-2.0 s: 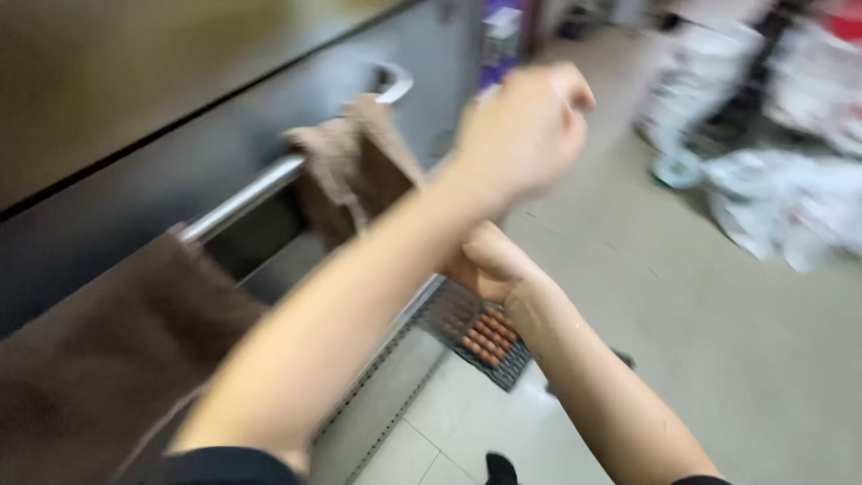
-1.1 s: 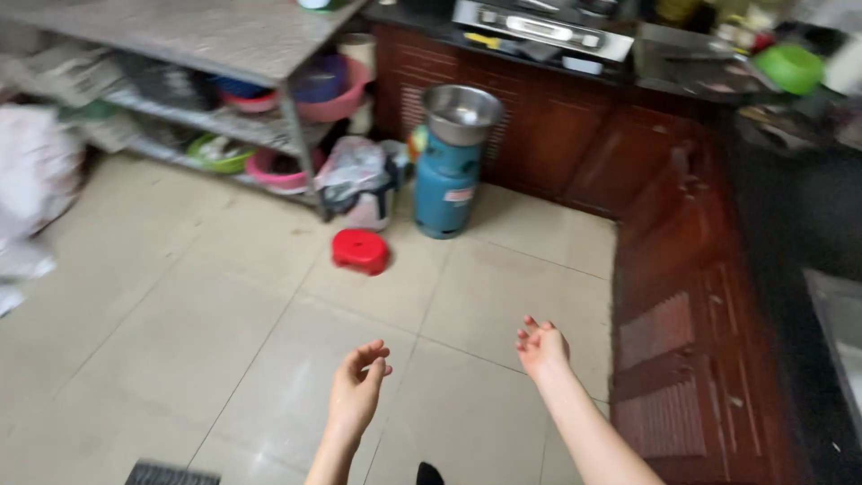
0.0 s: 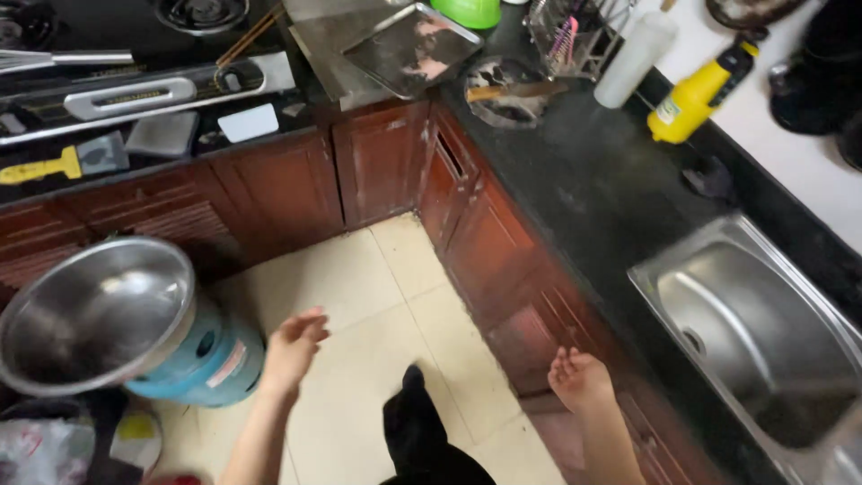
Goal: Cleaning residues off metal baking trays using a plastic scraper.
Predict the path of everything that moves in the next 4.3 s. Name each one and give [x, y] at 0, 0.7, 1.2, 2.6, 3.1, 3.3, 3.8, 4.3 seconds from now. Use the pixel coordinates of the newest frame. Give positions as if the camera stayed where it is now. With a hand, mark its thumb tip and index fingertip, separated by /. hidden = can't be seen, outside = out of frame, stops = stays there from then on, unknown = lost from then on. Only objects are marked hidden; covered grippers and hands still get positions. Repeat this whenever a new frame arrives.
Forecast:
metal baking tray: [412, 50] [412, 50] [400, 69] outside outside outside outside outside
left hand: [317, 327]/[322, 314] [384, 99]/[387, 103] [370, 92]/[371, 108] outside outside outside outside outside
right hand: [572, 361]/[576, 352] [500, 134]/[501, 133] [494, 99]/[490, 104] [257, 410]/[249, 415] outside outside outside outside

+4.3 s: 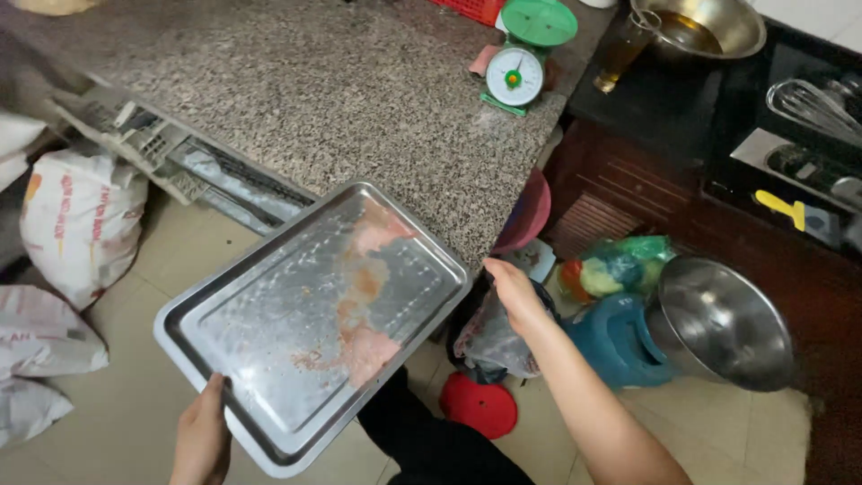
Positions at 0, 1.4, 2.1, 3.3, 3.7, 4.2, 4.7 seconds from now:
metal baking tray: [315, 326] [386, 175] [401, 178] stops
left hand: [213, 382]/[230, 391] [322, 140]/[318, 160] [430, 249]/[445, 249] [797, 351]/[794, 350] [792, 293]/[786, 288] [844, 322]/[823, 316] [835, 376]/[813, 363]
right hand: [493, 265]/[482, 262] [476, 229]/[479, 251] [527, 441]/[516, 445] outside outside outside outside

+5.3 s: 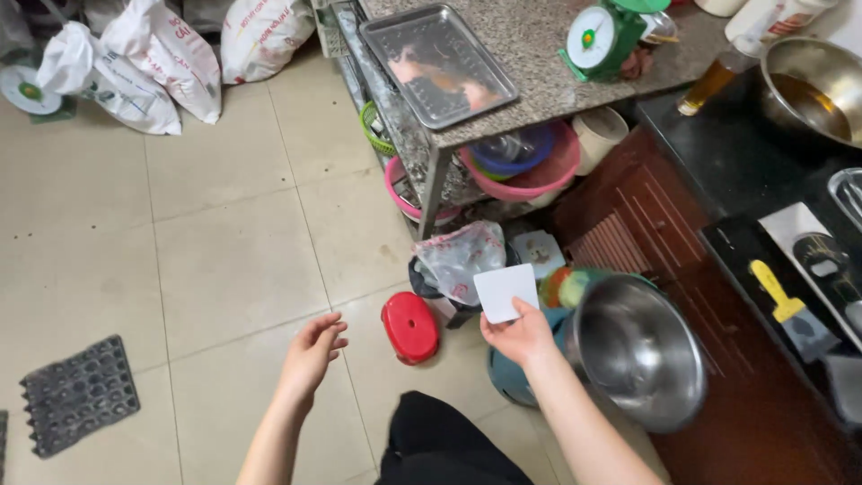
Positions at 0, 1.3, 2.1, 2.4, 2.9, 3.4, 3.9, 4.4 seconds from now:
metal baking tray: [438, 65] [436, 69] [453, 15] [457, 40] [447, 35] [444, 53] stops
white plastic scraper: [506, 292] [413, 48] [509, 16] outside outside [497, 16] outside outside
left hand: [334, 331]/[340, 318] [429, 18]/[433, 26] outside/[414, 3] [426, 12]/[420, 46] [395, 5]/[398, 14] [395, 15]/[410, 13] stops
right hand: [514, 300]/[500, 297] [418, 76]/[411, 96] [511, 29]/[522, 47] [497, 4]/[508, 17] [494, 12]/[495, 20] [490, 46]/[498, 54] [465, 15]/[477, 20] outside/[452, 1]

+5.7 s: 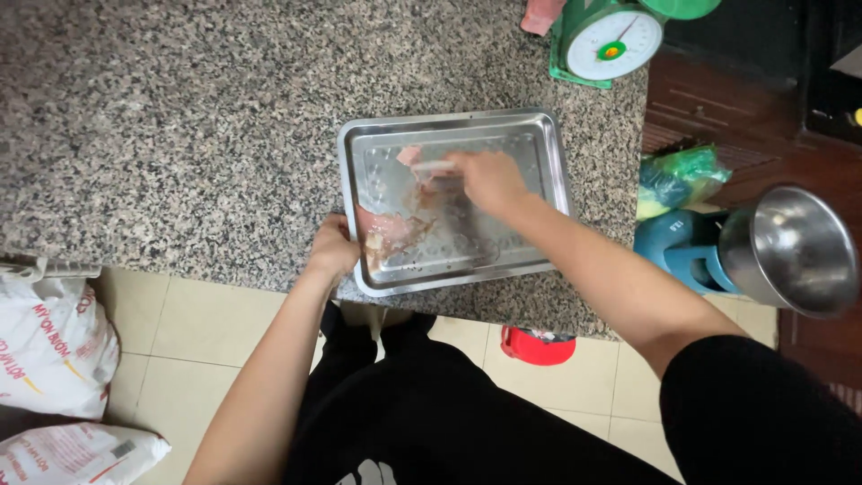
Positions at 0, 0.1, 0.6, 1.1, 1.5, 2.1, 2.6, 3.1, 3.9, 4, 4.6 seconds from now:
white plastic scraper: [434, 166] [422, 141] [406, 201] [461, 192] [469, 211] [520, 187] [488, 248] [543, 164] [509, 212] [552, 210] [434, 220]
right hand: [467, 171]/[449, 171] [450, 146]/[435, 147] [427, 197]/[411, 198] [497, 205]/[470, 190] [502, 222]/[476, 210] [546, 202]/[533, 193] [516, 267]/[502, 252] [561, 182]/[564, 169] [525, 231]/[528, 224] [553, 218]/[561, 207] [437, 235]/[458, 212]

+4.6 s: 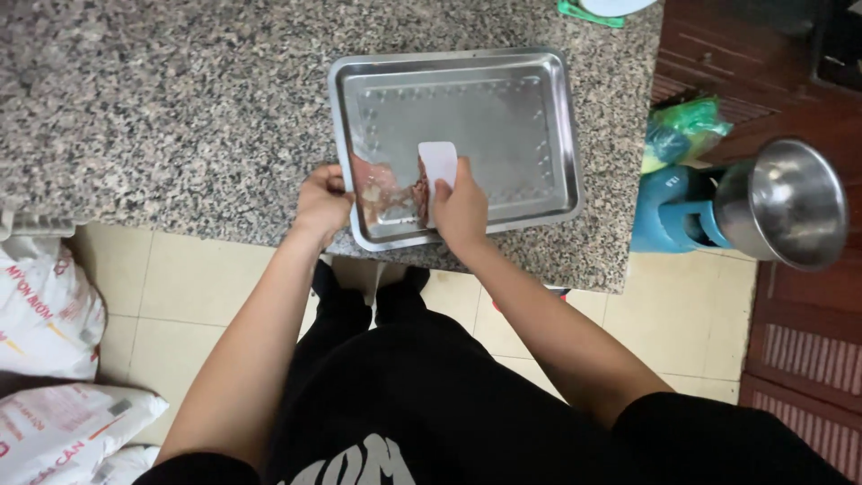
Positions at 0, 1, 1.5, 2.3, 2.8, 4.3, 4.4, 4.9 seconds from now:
metal baking tray: [454, 147] [464, 148] [441, 134] stops
white plastic scraper: [438, 168] [382, 168] [442, 165] [658, 241] [718, 306] [609, 264] [596, 265] [569, 279]
left hand: [353, 193]/[349, 172] [350, 194]/[341, 162] [337, 210]/[340, 181] [516, 275]/[525, 252] [663, 248]/[684, 237] [691, 262]/[690, 253] stops
right hand: [441, 184]/[463, 160] [373, 169]/[388, 154] [441, 162]/[442, 161] [657, 243]/[654, 240] [726, 310]/[718, 298] [600, 280]/[618, 260] [588, 281]/[597, 262] [557, 286]/[563, 268]

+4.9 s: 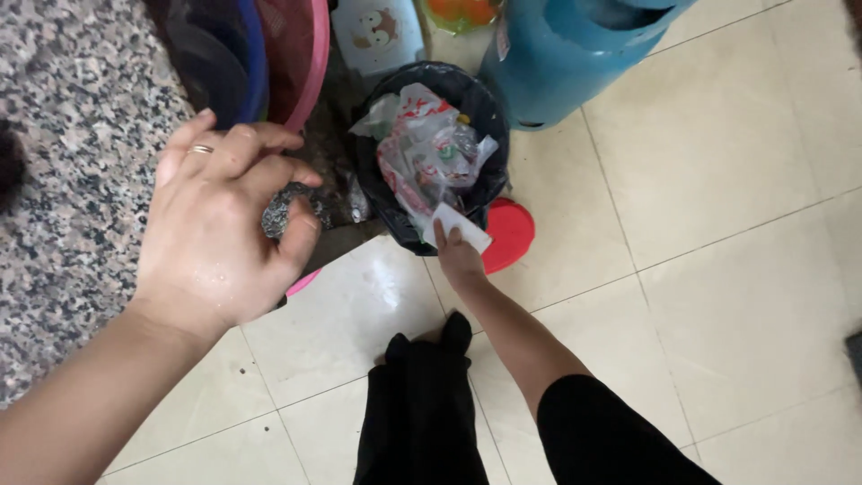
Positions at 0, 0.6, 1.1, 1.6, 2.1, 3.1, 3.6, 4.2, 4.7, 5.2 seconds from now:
white plastic scraper: [459, 229] [435, 246] [425, 204] [492, 180] [58, 255] outside outside outside outside outside
left hand: [300, 210]/[311, 186] [282, 211]/[296, 193] [273, 221]/[285, 197] [265, 236]/[266, 206] outside outside outside outside outside outside
right hand: [447, 247]/[440, 218] [452, 260]/[443, 248] [437, 204]/[440, 206] [506, 186]/[506, 191] [30, 298]/[104, 201] outside outside outside outside outside

